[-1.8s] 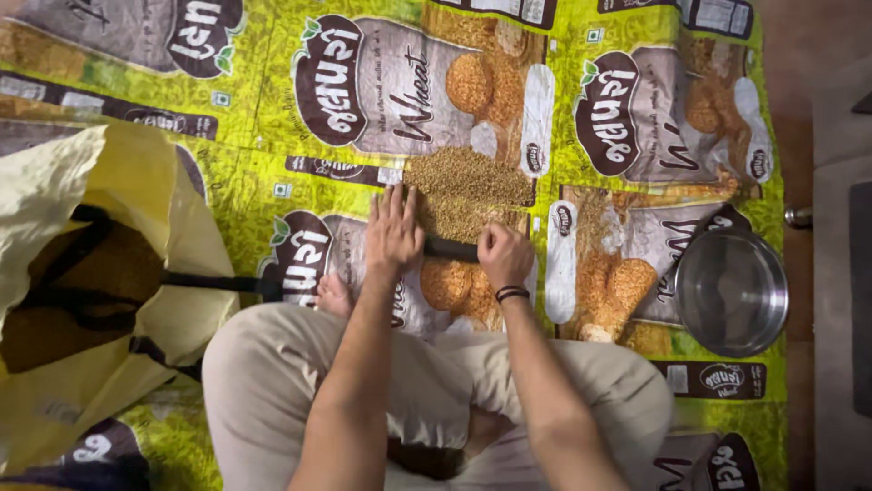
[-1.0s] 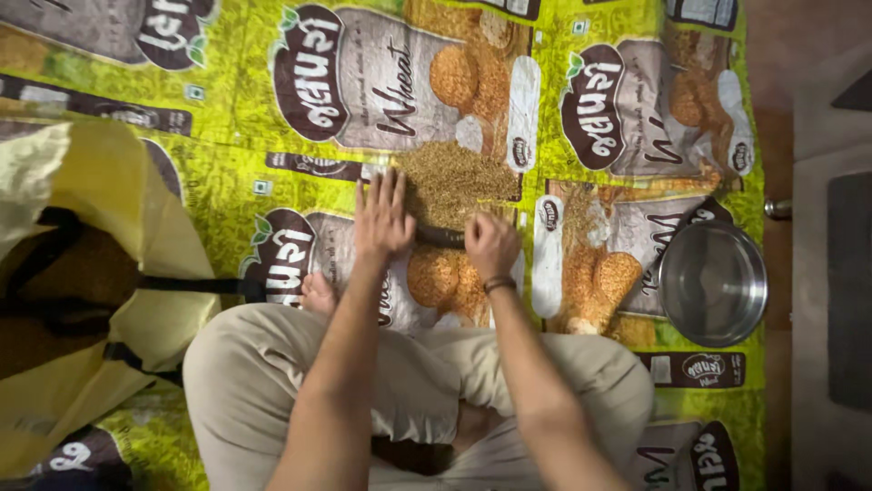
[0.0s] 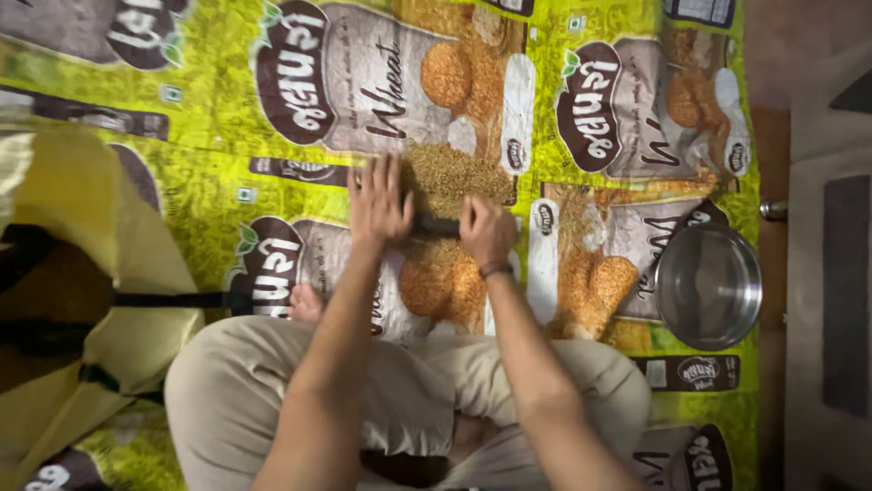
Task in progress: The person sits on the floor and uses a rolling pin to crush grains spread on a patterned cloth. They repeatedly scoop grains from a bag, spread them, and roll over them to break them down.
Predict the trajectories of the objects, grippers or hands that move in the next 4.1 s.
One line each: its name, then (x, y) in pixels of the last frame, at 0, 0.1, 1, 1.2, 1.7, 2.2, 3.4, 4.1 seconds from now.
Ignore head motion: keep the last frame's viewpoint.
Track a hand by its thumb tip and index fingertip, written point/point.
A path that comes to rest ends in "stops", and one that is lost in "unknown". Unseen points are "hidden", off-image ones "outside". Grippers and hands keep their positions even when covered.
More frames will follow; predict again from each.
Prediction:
dark rolling pin: (436, 226) (435, 236) (438, 228) (435, 230) (443, 193) (440, 217) stops
left hand: (411, 194)/(392, 151) (410, 209)/(394, 170) (411, 202)/(398, 162) (408, 204)/(397, 165) (415, 145)/(395, 101) (416, 192)/(399, 154) (417, 175)/(402, 135) (424, 191)/(404, 151)
right hand: (466, 198)/(472, 212) (466, 215)/(471, 226) (467, 207)/(473, 222) (469, 210)/(473, 222) (479, 143)/(481, 153) (474, 199)/(478, 209) (472, 184)/(475, 198) (471, 201)/(477, 213)

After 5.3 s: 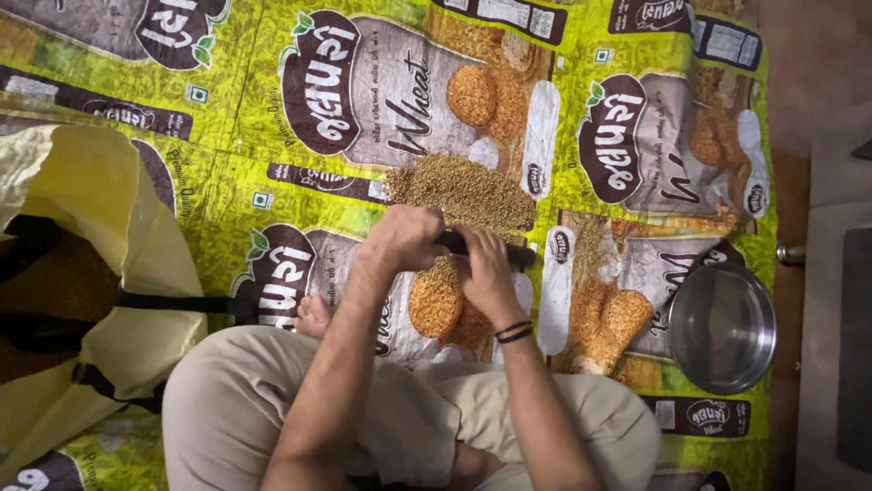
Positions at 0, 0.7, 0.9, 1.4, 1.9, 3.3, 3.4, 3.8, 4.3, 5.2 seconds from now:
dark rolling pin: (458, 243) (452, 230) (424, 189) (392, 153) (430, 199) (456, 219) (457, 210) (455, 238) (456, 219) (454, 231)
small pile of grains: (459, 199) (459, 199) (459, 199) (439, 214) (470, 217) stops
left hand: (435, 244)/(429, 238) (455, 244)/(439, 223) (434, 209)/(410, 192) (412, 173)/(383, 168) (447, 200)/(413, 202) (440, 162)/(429, 122) (438, 150)/(432, 111) (437, 206)/(423, 164) (442, 187)/(426, 145) (436, 205)/(425, 164)
right hand: (454, 257)/(459, 228) (479, 231)/(480, 197) (482, 191)/(488, 168) (432, 195)/(430, 159) (526, 220)/(522, 212) (489, 174)/(499, 190) (491, 160)/(500, 175) (487, 220)/(494, 235) (493, 188)/(494, 202) (481, 214)/(488, 229)

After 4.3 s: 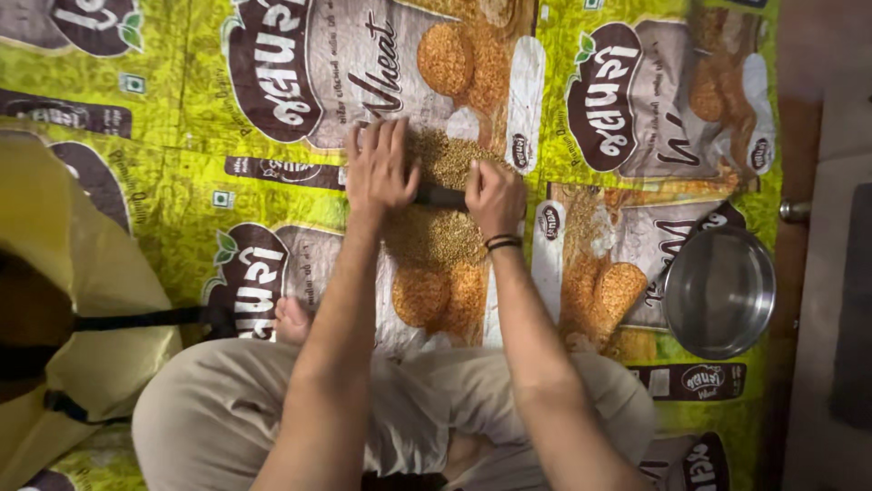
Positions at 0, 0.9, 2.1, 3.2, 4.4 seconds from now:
left hand: (418, 162)/(397, 116) (411, 184)/(396, 139) (388, 195)/(405, 186) (394, 161)/(396, 135) (410, 167)/(397, 124)
right hand: (474, 159)/(476, 175) (461, 191)/(470, 206) (466, 220)/(470, 199) (483, 184)/(487, 172) (472, 174)/(496, 138)

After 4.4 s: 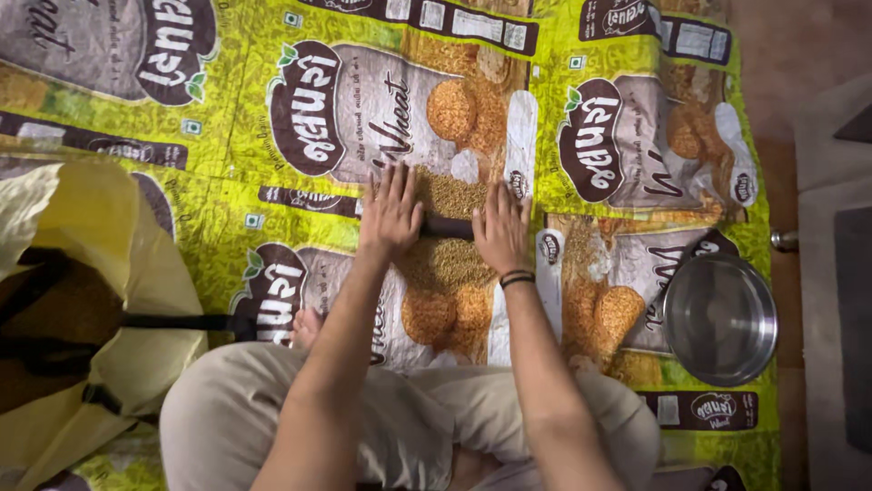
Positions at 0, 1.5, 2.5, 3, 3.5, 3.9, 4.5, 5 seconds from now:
dark rolling pin: (444, 228) (447, 224) (451, 220) (450, 211) (449, 219) (449, 223) (451, 214) (450, 231)
left hand: (421, 204)/(409, 167) (436, 200)/(418, 159) (442, 197)/(425, 156) (442, 182)/(437, 144) (447, 196)/(437, 158) (445, 209)/(437, 170) (452, 186)/(443, 151) (449, 242)/(447, 202)
right hand: (476, 211)/(497, 180) (465, 205)/(486, 170) (466, 199)/(485, 169) (468, 184)/(485, 154) (462, 197)/(485, 167) (466, 207)/(481, 180) (464, 188)/(479, 162) (460, 239)/(483, 203)

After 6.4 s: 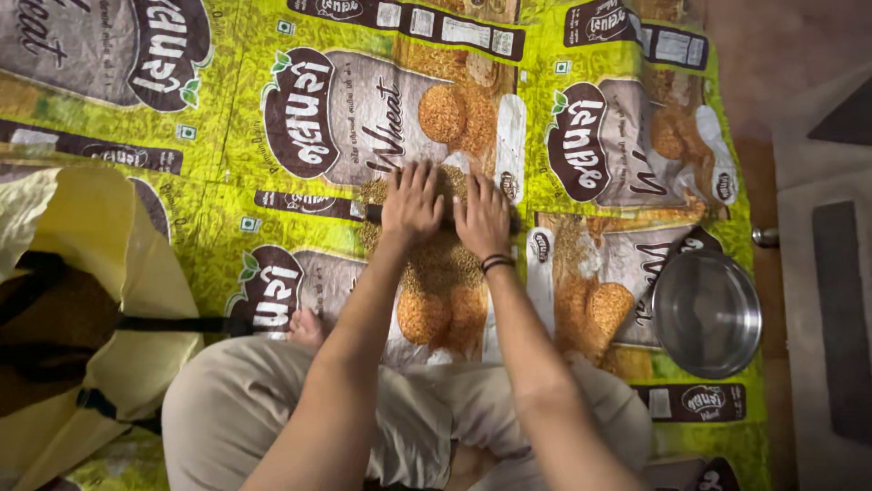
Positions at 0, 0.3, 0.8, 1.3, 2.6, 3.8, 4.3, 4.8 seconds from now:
dark rolling pin: (443, 218) (443, 226) (445, 196) (447, 171) (432, 233) (436, 267) (446, 236) (440, 253)
left hand: (442, 196)/(431, 161) (442, 210)/(433, 177) (442, 160)/(429, 129) (432, 106)/(431, 90) (374, 236)/(385, 216) (402, 261)/(402, 209) (401, 184)/(396, 153) (407, 214)/(398, 176)
right hand: (455, 197)/(472, 170) (456, 212)/(471, 186) (460, 170)/(471, 144) (469, 106)/(476, 103) (478, 248)/(479, 223) (483, 236)/(487, 243) (486, 183)/(492, 191) (477, 213)/(480, 221)

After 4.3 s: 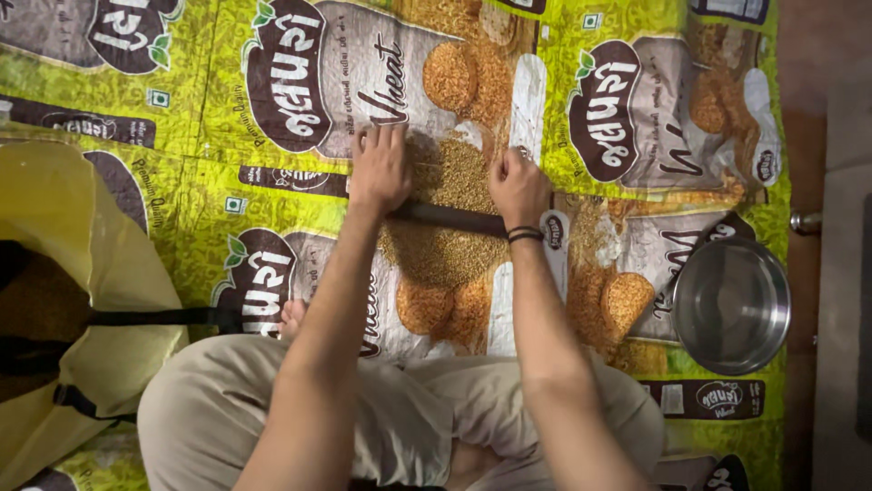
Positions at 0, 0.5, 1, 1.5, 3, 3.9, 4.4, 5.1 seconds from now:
dark rolling pin: (454, 218) (446, 237) (445, 237) (449, 211) (441, 224) (445, 199) (442, 227) (445, 231)
left hand: (405, 159)/(400, 124) (411, 193)/(401, 150) (414, 194)/(396, 154) (424, 153)/(402, 114) (418, 192)/(402, 150) (427, 158)/(409, 121) (413, 222)/(406, 178) (468, 232)/(473, 213)
right hand: (500, 159)/(506, 169) (488, 193)/(491, 203) (489, 199)/(489, 212) (491, 144)/(491, 152) (479, 191)/(482, 204) (479, 154)/(483, 168) (476, 229)/(488, 226) (498, 243)/(498, 222)

